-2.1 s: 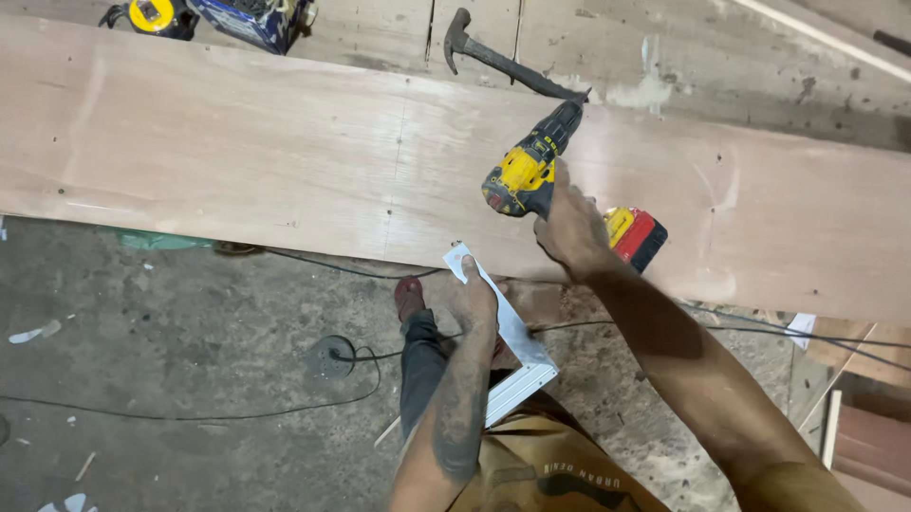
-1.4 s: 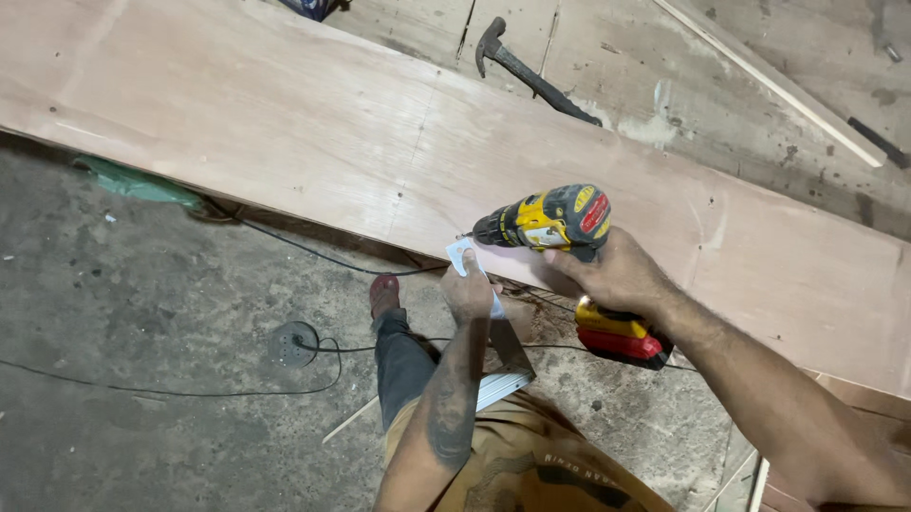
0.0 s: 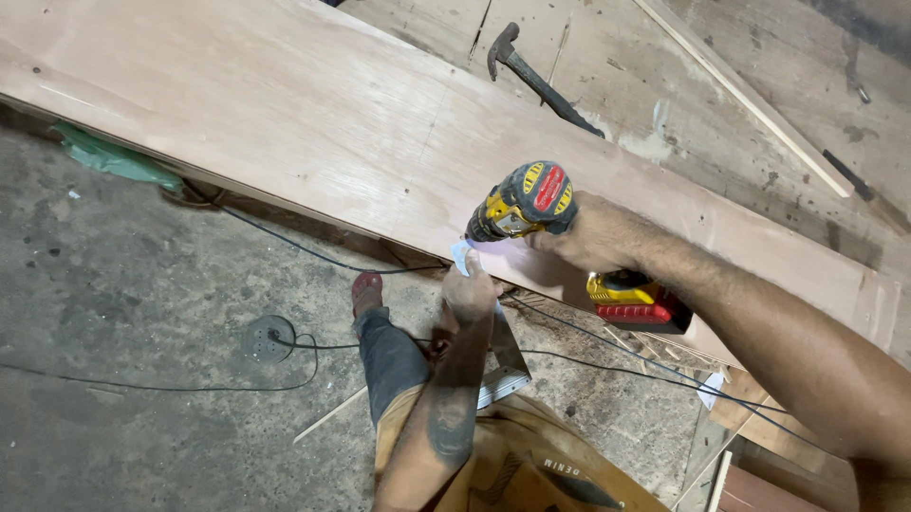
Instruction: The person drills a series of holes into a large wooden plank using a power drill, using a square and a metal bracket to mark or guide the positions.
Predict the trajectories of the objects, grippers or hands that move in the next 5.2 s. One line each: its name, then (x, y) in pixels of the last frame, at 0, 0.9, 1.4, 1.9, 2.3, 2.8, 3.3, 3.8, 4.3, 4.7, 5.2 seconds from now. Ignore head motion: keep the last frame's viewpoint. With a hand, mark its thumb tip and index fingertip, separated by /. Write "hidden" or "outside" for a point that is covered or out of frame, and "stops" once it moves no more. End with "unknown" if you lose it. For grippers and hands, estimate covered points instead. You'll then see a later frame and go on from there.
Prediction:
yellow and black cordless drill: (541, 213) (546, 215) (554, 213) (549, 213) (547, 212) (546, 211) (579, 226) (609, 275) (611, 289) (589, 266) (570, 260)
metal try square: (505, 341) (507, 340) (509, 340) (507, 338) (507, 336) (507, 340) (470, 306) (342, 352) (349, 356) (366, 369) (352, 353)
left hand: (476, 251)/(479, 264) (468, 254)/(470, 267) (473, 253)/(478, 272) (474, 251)/(475, 269) (477, 252)/(475, 269) (473, 251)/(477, 271) (458, 260)/(468, 277) (444, 257)/(431, 263) (445, 253)/(435, 257) (447, 258)/(441, 272) (449, 251)/(437, 260)
right hand: (524, 242)/(533, 231) (530, 239)/(533, 233) (535, 237)/(538, 227) (534, 239)/(541, 231) (530, 242)/(537, 232) (530, 243)/(537, 232) (557, 245)/(567, 251) (581, 286)/(597, 302) (585, 314)/(603, 335) (556, 291)/(576, 317) (542, 289)/(559, 308)

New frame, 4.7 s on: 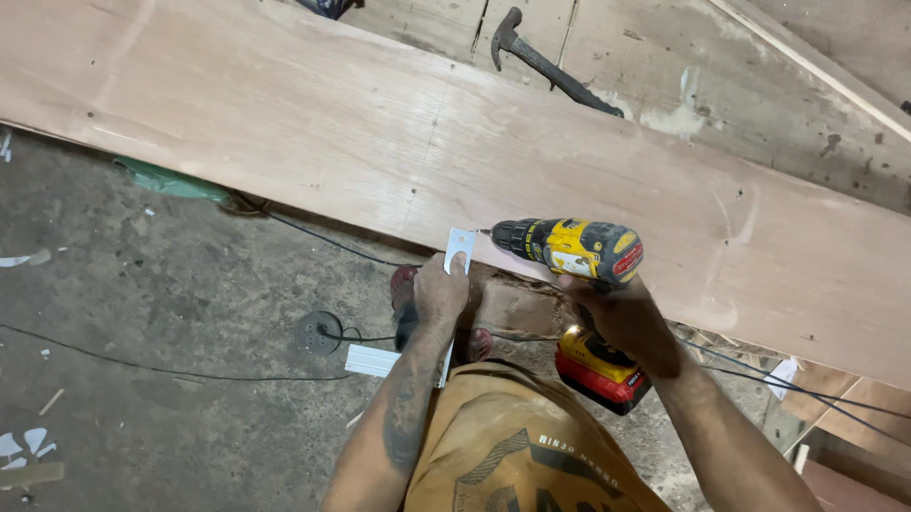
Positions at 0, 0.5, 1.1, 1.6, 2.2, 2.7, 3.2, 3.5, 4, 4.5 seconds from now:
yellow and black cordless drill: (587, 259) (571, 252) (547, 230) (559, 229) (570, 230) (562, 228) (554, 227) (571, 220) (579, 213) (587, 217)
metal try square: (384, 364) (368, 350) (377, 355) (382, 355) (380, 362) (377, 359) (387, 377) (393, 362) (391, 360) (390, 356)
right hand: (553, 286)/(574, 312) (543, 284)/(562, 302) (520, 252)/(528, 253) (528, 246)/(538, 256) (543, 247)/(553, 255) (530, 251)/(540, 248) (520, 248)/(525, 247) (546, 252)/(548, 244) (554, 230)/(561, 234) (560, 243)/(571, 254)

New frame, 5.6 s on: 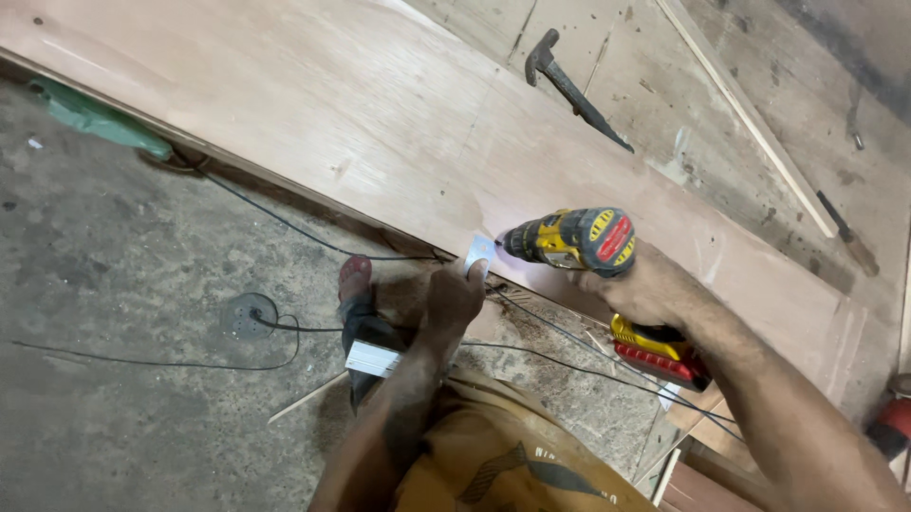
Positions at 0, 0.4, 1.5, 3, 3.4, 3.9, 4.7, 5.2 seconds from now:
metal try square: (383, 363) (385, 359) (380, 360) (359, 332) (346, 305) (343, 288) (345, 302) (344, 302)
left hand: (480, 258)/(470, 268) (483, 262)/(473, 279) (483, 266)/(472, 279) (471, 265)/(464, 287) (471, 267)/(451, 272) (471, 259)/(448, 269) (475, 254)/(450, 257) (478, 254)/(454, 256)
right hand: (568, 286)/(586, 277) (567, 273)/(581, 282) (575, 267)/(585, 283) (573, 271)/(578, 263) (574, 271)/(576, 255) (575, 264)/(582, 267) (562, 267)/(569, 263) (573, 266)/(586, 275)

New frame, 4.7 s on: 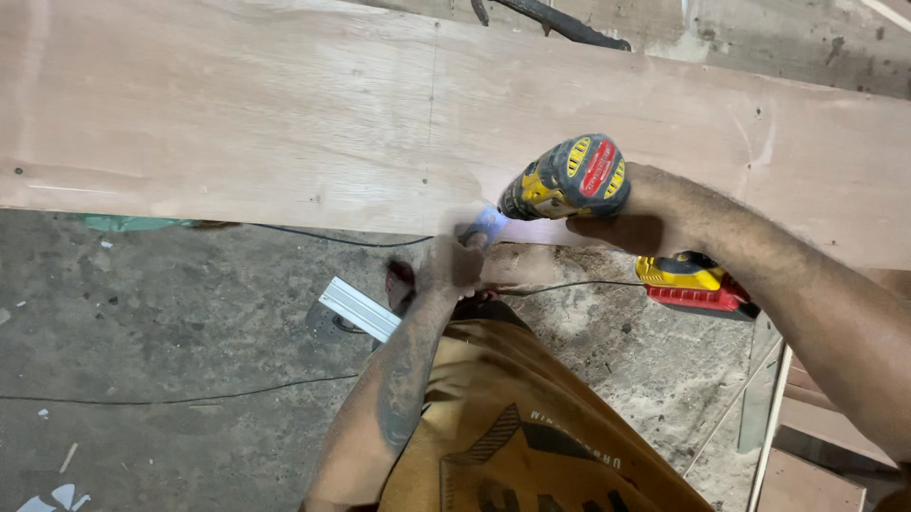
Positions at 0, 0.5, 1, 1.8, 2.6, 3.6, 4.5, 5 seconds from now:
yellow and black cordless drill: (578, 188) (586, 180) (589, 180) (601, 175) (588, 186) (595, 185) (611, 204) (600, 203)
left hand: (481, 229)/(459, 239) (484, 227)/(464, 236) (484, 236)/(475, 257) (484, 236)/(468, 271) (483, 239)/(472, 263) stops
right hand: (565, 222)/(575, 211) (575, 218)/(596, 221) (563, 208)/(590, 220) (572, 207)/(584, 210) (557, 215)/(576, 216) (572, 233)/(593, 238) (586, 233)/(595, 236) (578, 239)/(582, 246)

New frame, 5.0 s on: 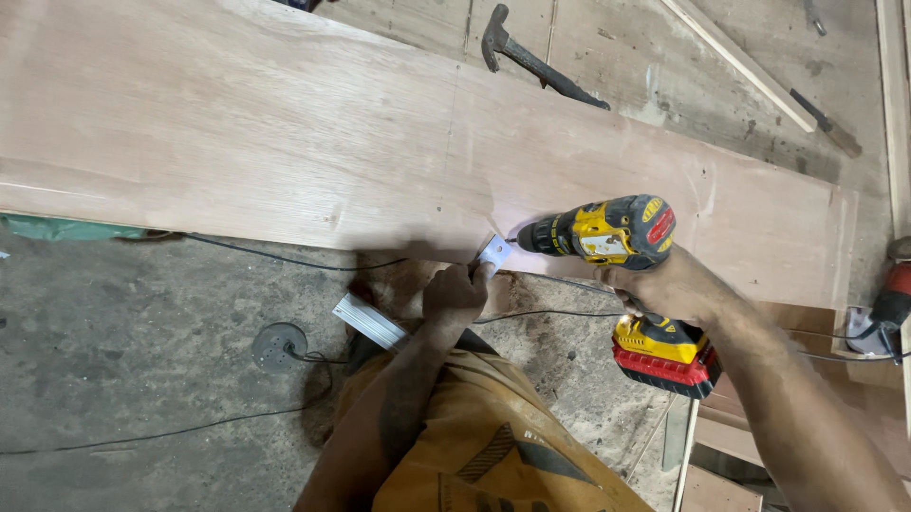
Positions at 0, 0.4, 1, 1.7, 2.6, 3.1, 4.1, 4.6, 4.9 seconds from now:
yellow and black cordless drill: (623, 242) (625, 248) (642, 259) (626, 217) (637, 224) stops
metal try square: (380, 329) (382, 330) (387, 338) (372, 367) (283, 212) (288, 204) (328, 201) stops
left hand: (486, 264)/(471, 285) (486, 260)/(473, 287) (492, 267)/(482, 304) (450, 243)/(438, 267) (400, 122)/(374, 140) (400, 131)/(377, 135) (432, 161)/(416, 145) (422, 167)/(415, 147) (419, 163)/(415, 146)
right hand: (602, 272)/(606, 278) (602, 275)/(613, 289) (617, 282)/(625, 285) (636, 240)/(650, 192) (503, 245)/(509, 249) (501, 256)/(504, 256) (496, 257)/(503, 228) (503, 253)/(508, 238) (507, 258)/(504, 254)

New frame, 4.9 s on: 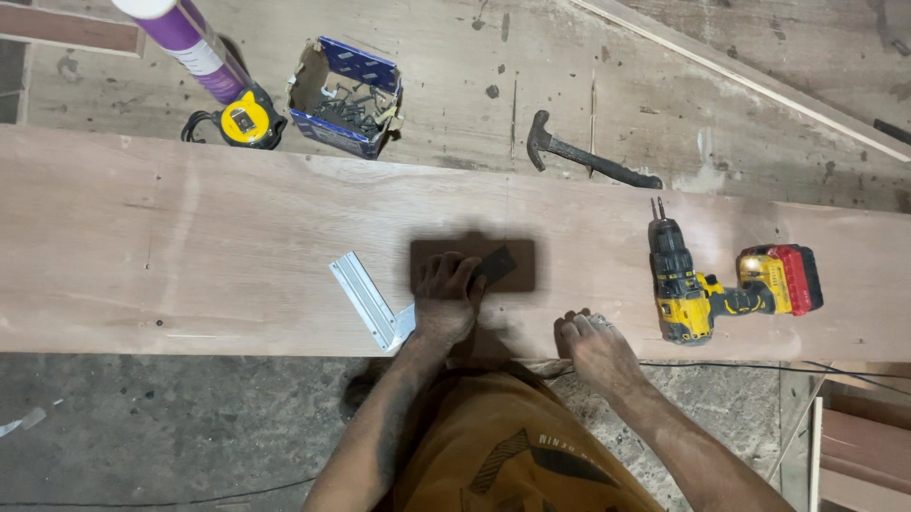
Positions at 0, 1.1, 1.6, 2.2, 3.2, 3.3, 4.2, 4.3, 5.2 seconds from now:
yellow and black cordless drill: (703, 300) (703, 300) (703, 300) (703, 300) (682, 292) (678, 291) (813, 385) (827, 396) (774, 404)
metal try square: (403, 323) (435, 306) stops
left hand: (483, 275)/(478, 261) (533, 293)/(546, 288) (352, 103)/(356, 99) (359, 83)/(348, 89) (526, 307)/(524, 295) (551, 326)/(552, 308) (575, 333)/(576, 327) stops
right hand: (573, 342)/(569, 336) (553, 312)/(577, 274) (558, 333)/(596, 299) (562, 344)/(594, 297) (683, 324)/(697, 281) (697, 320)/(687, 274) (790, 404)/(793, 392) (796, 412)/(805, 409) (737, 432)/(750, 413)

